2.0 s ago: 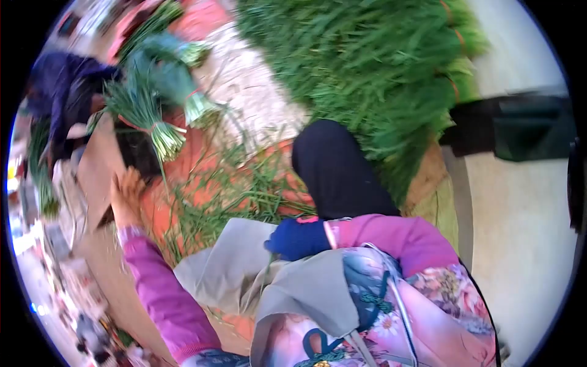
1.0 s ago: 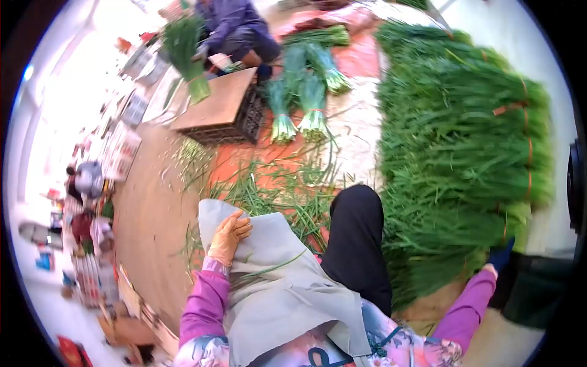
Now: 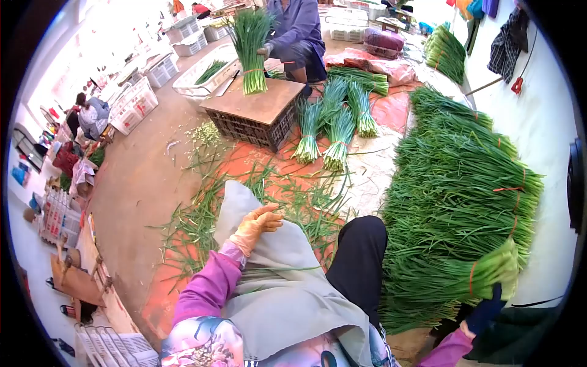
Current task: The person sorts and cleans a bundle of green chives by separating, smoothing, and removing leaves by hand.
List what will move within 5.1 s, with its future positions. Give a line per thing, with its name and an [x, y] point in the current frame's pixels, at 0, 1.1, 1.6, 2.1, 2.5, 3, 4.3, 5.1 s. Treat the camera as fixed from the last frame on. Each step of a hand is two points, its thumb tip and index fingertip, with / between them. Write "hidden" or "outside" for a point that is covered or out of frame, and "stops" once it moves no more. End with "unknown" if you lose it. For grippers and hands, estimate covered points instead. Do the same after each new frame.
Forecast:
chive bundle tied with red band: [451, 280] [230, 222] [233, 225] [228, 226] [225, 226] [231, 217] [222, 227] [220, 232]
single yellowish chive leaf: hidden hidden hidden [241, 221] [229, 354] hidden hidden hidden
left hand: [270, 212]/[276, 207] [212, 250]/[208, 230] [209, 242]/[207, 231] [207, 240]/[206, 230] [202, 239]/[202, 232] [207, 221]/[210, 220] [200, 249]/[201, 235] [199, 258]/[201, 246]
right hand: [500, 283]/[506, 274] [195, 303]/[190, 301] [230, 234]/[231, 233] [242, 218]/[242, 219] [245, 353]/[223, 351] [230, 264]/[215, 247] [222, 269]/[207, 259] [257, 216]/[254, 202]

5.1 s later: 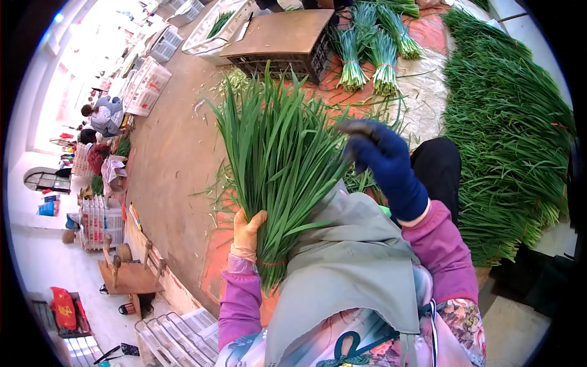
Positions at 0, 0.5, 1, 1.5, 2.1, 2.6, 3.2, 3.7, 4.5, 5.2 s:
chive bundle tied with red band: [277, 179] [281, 178] [283, 179] [288, 167] [281, 175] [292, 183] [294, 183] [296, 179] [282, 184] [289, 186]
left hand: [265, 214]/[264, 200] [268, 214]/[269, 200] [270, 213]/[268, 196] [262, 209]/[265, 199] [267, 213]/[265, 201] [271, 213]/[269, 202] [275, 214]/[270, 201] [278, 215]/[272, 201] [263, 209]/[266, 199] [271, 210]/[273, 202]
right hand: [351, 143]/[343, 125] [329, 152]/[324, 122] [352, 171]/[353, 158] [305, 219]/[283, 204] [302, 233]/[276, 210] [300, 235]/[286, 217] [374, 212]/[366, 199] [353, 126]/[339, 109] [315, 193]/[301, 186] [309, 145]/[316, 129]

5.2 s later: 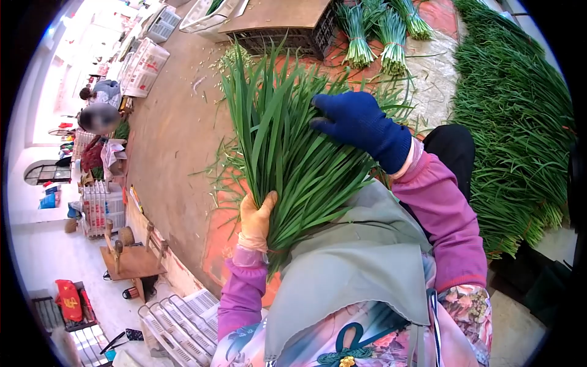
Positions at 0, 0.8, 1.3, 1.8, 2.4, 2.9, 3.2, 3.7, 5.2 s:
chive bundle tied with red band: [292, 167] [297, 160] [296, 160] [303, 167] [279, 131] [300, 149] [294, 145] [280, 147] [282, 153]
left hand: [272, 193]/[274, 184] [278, 193]/[279, 182] [276, 192]/[276, 181] [284, 232]/[269, 188] [276, 207]/[241, 162] [291, 173]/[257, 128] [283, 157]/[279, 140] [269, 156]/[265, 145] [193, 224]/[185, 218]
right hand: [314, 123]/[322, 107] [326, 92]/[324, 78] [344, 72]/[342, 59] [342, 201]/[334, 188] [322, 210]/[319, 195] [321, 152]/[315, 150] [315, 155]/[312, 150] [355, 92]/[349, 95] [293, 180]/[280, 173]

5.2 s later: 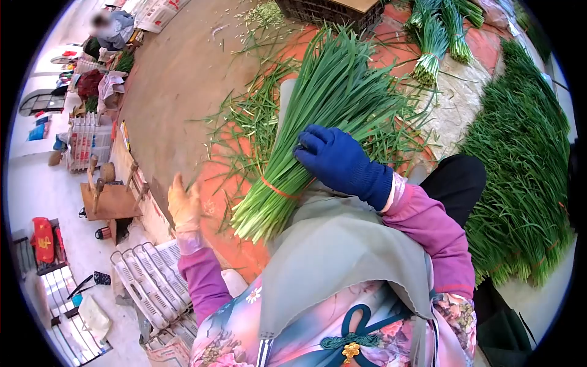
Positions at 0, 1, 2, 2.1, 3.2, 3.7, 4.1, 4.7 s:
chive bundle tied with red band: [307, 133] [299, 144] [308, 151] [309, 152] [339, 150] [342, 153] [347, 150] [346, 160]
left hand: [189, 181]/[181, 172] [271, 145]/[276, 139] [286, 157]/[285, 147] [290, 157]/[289, 146] [314, 175]/[314, 161] [315, 179]/[315, 166] [322, 174]/[322, 162] [323, 174]/[322, 162]
right hand: [311, 163]/[300, 153] [308, 201]/[291, 184] [372, 126]/[372, 120] [388, 103]/[389, 94] [399, 54]/[393, 51] [414, 37]/[404, 41] [389, 124]/[379, 107] [356, 77]/[342, 61]

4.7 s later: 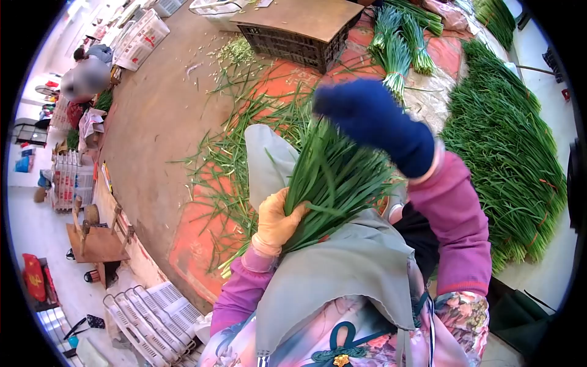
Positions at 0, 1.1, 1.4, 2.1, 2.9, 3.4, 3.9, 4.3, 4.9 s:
chive bundle tied with red band: [326, 188] [319, 183] [317, 182] [292, 181] [316, 170] [298, 164] [296, 164] [299, 162] [310, 162]
right hand: [328, 112]/[314, 98] [390, 114]/[383, 111] [351, 142]/[347, 127] [326, 207]/[305, 189] [326, 200]/[303, 183] [310, 234]/[285, 228] [310, 202]/[294, 188] [322, 170]/[321, 146] [359, 110]/[361, 93]

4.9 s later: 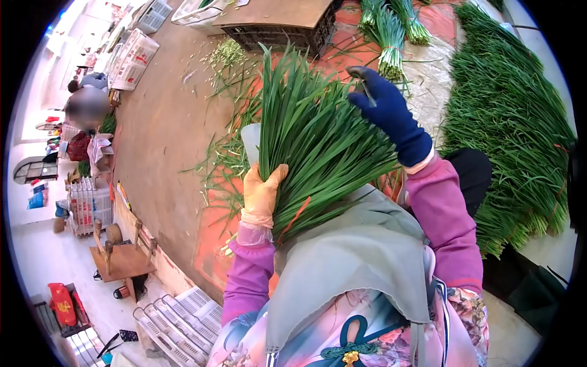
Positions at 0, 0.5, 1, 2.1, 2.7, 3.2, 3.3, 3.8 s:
chive bundle tied with red band: [307, 154] [299, 153] [319, 142] [301, 156] [284, 155] [292, 148] [297, 150] [277, 151]
single green chive leaf: hidden hidden hidden [347, 136] [319, 260] [392, 183] hidden hidden
left hand: [284, 167]/[281, 156] [276, 164]/[274, 153] [286, 166]/[282, 151] [268, 157]/[267, 149] [253, 146]/[242, 152] [267, 156]/[235, 140] [288, 168]/[241, 135] [254, 153]/[252, 147]
right hand: [348, 93]/[348, 74] [340, 161]/[340, 162] [294, 167]/[294, 162] [369, 153]/[370, 140] [393, 291]/[374, 285] [440, 178]/[440, 167] [421, 184]/[422, 176] [337, 218]/[330, 211]

